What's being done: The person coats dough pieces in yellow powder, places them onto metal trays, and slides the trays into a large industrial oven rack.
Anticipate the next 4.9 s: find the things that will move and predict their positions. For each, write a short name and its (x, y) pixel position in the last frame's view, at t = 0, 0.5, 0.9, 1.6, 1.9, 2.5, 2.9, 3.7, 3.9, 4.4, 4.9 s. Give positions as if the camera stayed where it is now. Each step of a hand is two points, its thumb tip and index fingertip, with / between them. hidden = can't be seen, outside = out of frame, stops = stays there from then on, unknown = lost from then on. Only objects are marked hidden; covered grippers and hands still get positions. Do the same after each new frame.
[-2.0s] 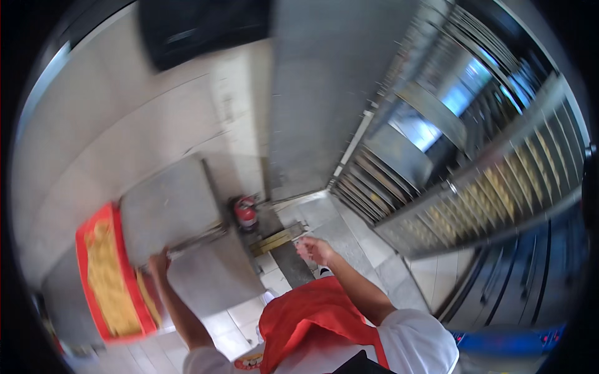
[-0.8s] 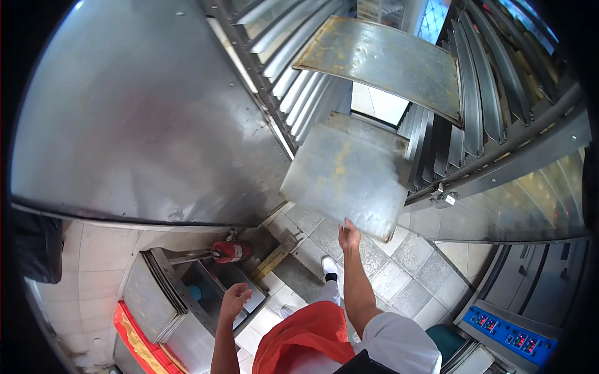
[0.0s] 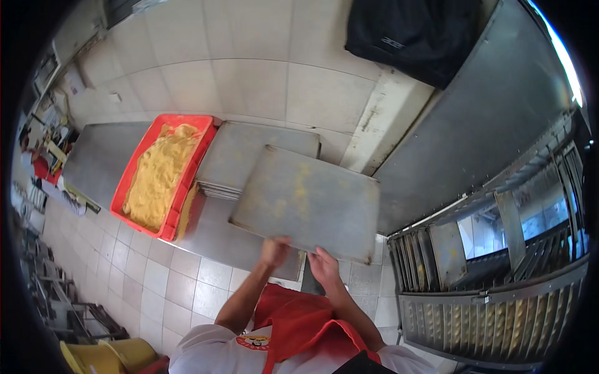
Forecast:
gray baking tray with faint yellow streak: (307, 203) (272, 161) (272, 161) (272, 161) (272, 161) hidden hidden hidden hidden hidden hidden
baking tray with brown-stained rim: (510, 227) (510, 227) (510, 227) (484, 246) (433, 244) (258, 174) (270, 158) (270, 158) (270, 158) (270, 158) hidden
worn baking tray with yellow smears: (448, 252) (448, 252) (448, 252) (448, 252) (448, 252) (448, 252) (448, 252) (440, 252) (431, 259) (395, 253) (278, 171)
left hand: (289, 238)/(289, 226) (263, 201)/(256, 207) (343, 244)/(338, 238) (408, 258)/(404, 250) (389, 278)/(396, 263) (224, 194)/(226, 197) (307, 240)/(301, 232) (349, 277)/(341, 265) (353, 281)/(345, 269) (341, 289)/(339, 278) (242, 200)/(245, 197)
right hand: (320, 252)/(319, 242) (358, 252)/(354, 250) (487, 251)/(482, 247) (459, 274)/(459, 273) (416, 299)/(415, 297) (322, 280)/(326, 269) (387, 282)/(382, 281) (429, 270)/(428, 268) (413, 277)/(413, 274) (381, 298)/(379, 289) (322, 267)/(319, 255)

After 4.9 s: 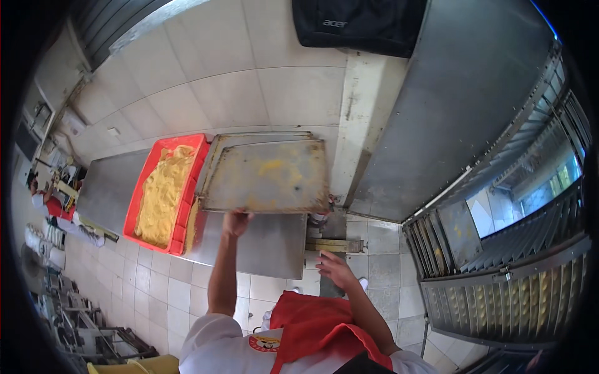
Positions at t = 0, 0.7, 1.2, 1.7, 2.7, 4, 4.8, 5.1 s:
worn baking tray with yellow smears: (266, 176) (288, 165) (288, 165) (288, 165) hidden hidden hidden hidden
baking tray with several yellow spots: (459, 232) (459, 232) (448, 233) (427, 249) (265, 174) hidden (250, 172) (250, 172)
baking tray with yellow patch at edge: hidden hidden hidden (444, 236) (444, 236) (421, 247) (348, 239) (286, 189)
left hand: (237, 209)/(239, 206) (340, 250)/(338, 237) (357, 267)/(353, 255) (347, 271)/(343, 259) (247, 209)/(245, 211) (358, 282)/(353, 276) (320, 284)/(323, 276) (251, 221)/(253, 220)
right hand: (323, 263)/(320, 251) (434, 257)/(430, 256) (438, 253)/(436, 255) (409, 274)/(411, 273) (297, 237)/(292, 228) (406, 267)/(407, 267) (357, 295)/(357, 285) (300, 245)/(299, 236)

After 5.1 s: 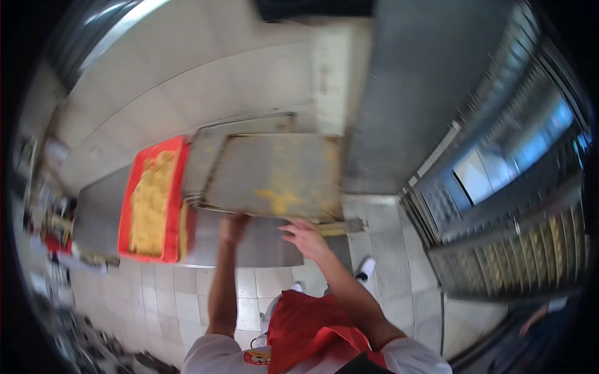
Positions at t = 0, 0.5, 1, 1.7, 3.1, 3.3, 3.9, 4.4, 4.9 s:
baking tray with yellow patch at edge: (273, 175) (245, 156) stops
twelve-cup muffin tin: (440, 204) (440, 204) (440, 204) (440, 204) (495, 230) (531, 182) hidden hidden hidden
left hand: (243, 212)/(245, 211) (342, 263)/(340, 254) (348, 262)/(341, 259) (324, 268)/(319, 265) (350, 242)/(348, 241) (342, 231)/(340, 229) (341, 209)/(338, 205) (351, 230)/(347, 222) (341, 250)/(337, 249)
right hand: (295, 228)/(292, 218) (406, 242)/(403, 239) (433, 218)/(429, 218) (423, 230)/(421, 230) (501, 247)/(502, 248) (539, 218)/(541, 220) unknown

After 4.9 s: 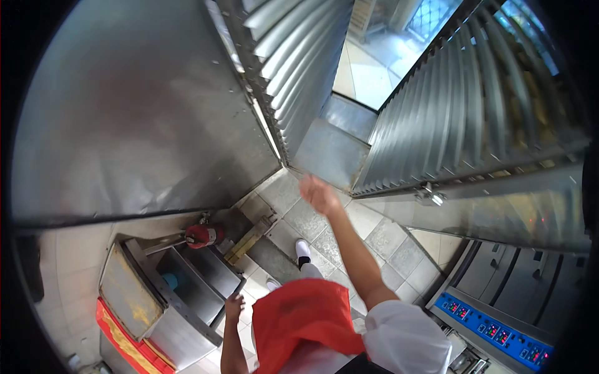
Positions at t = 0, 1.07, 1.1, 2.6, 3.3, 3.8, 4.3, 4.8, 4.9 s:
bunch of metal baking trays: (329, 154) (328, 164) (325, 164) (307, 214) (302, 250) (204, 303) (128, 296) stops
left hand: (242, 297)/(241, 294) (256, 316)/(252, 314) (254, 317)/(251, 314) (264, 200)/(267, 205) (258, 257)/(251, 257) (161, 340)/(162, 336) (159, 352)/(165, 343) (149, 333)/(153, 327) (176, 328)/(170, 323)
right hand: (320, 181)/(310, 178) (326, 192)/(324, 192) (328, 191)/(325, 191) (322, 250)/(322, 244) (340, 292)/(337, 282) (269, 336)/(258, 319) (173, 332)/(171, 323) (284, 284)/(282, 277) (303, 263)/(299, 259)

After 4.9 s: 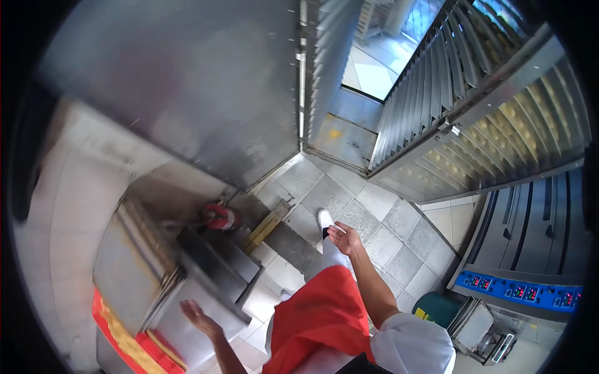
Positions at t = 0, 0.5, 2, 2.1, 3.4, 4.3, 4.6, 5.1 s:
dark-edged baking tray with yellow powder patch: (344, 141) (345, 142) (136, 282) (134, 278) (130, 263) stops
left hand: (193, 302)/(184, 300) (275, 270)/(271, 272) (233, 367)/(225, 360) (227, 366)/(220, 358) (145, 355)/(138, 356) (109, 312)/(107, 307) (114, 327)/(116, 316) (125, 350)/(125, 348)
right hand: (339, 224)/(333, 224) (349, 167)/(346, 169) (173, 293)/(170, 293) (163, 287)/(162, 287) (149, 353)/(139, 334) (110, 296)/(113, 285) (116, 319)/(122, 313) (130, 335)/(125, 328)

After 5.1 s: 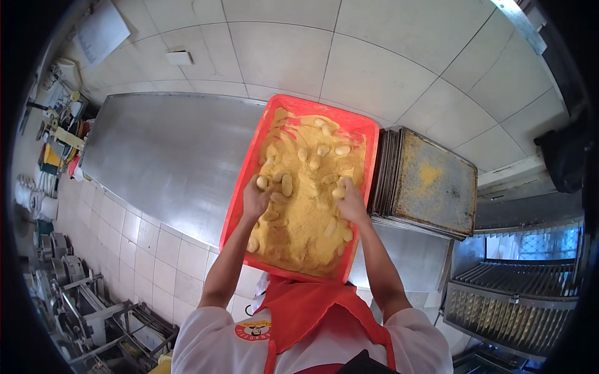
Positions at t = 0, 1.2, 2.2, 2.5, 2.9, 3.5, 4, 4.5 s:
coated dough piece: hidden (312, 193) (450, 209) (466, 204) (461, 212) (469, 221) stops
coated dough piece: hidden hidden (429, 205) (437, 217) (432, 208) stops
coated dough piece: hidden (271, 187) (434, 190) (461, 198) (429, 195) (420, 176) stops
left hand: (276, 187)/(269, 182) (278, 196)/(276, 191) (435, 194)/(424, 192) (458, 202)/(451, 198) (423, 210)/(424, 202) (412, 172)/(409, 162) (374, 179)/(369, 160) (300, 156)/(293, 146)
right hand: (337, 198)/(340, 186) (313, 201)/(318, 189) (443, 212)/(447, 205) (460, 210)/(460, 205) (459, 213)/(460, 211) (460, 220)/(463, 216) (405, 195)/(405, 188) (348, 158)/(345, 149)

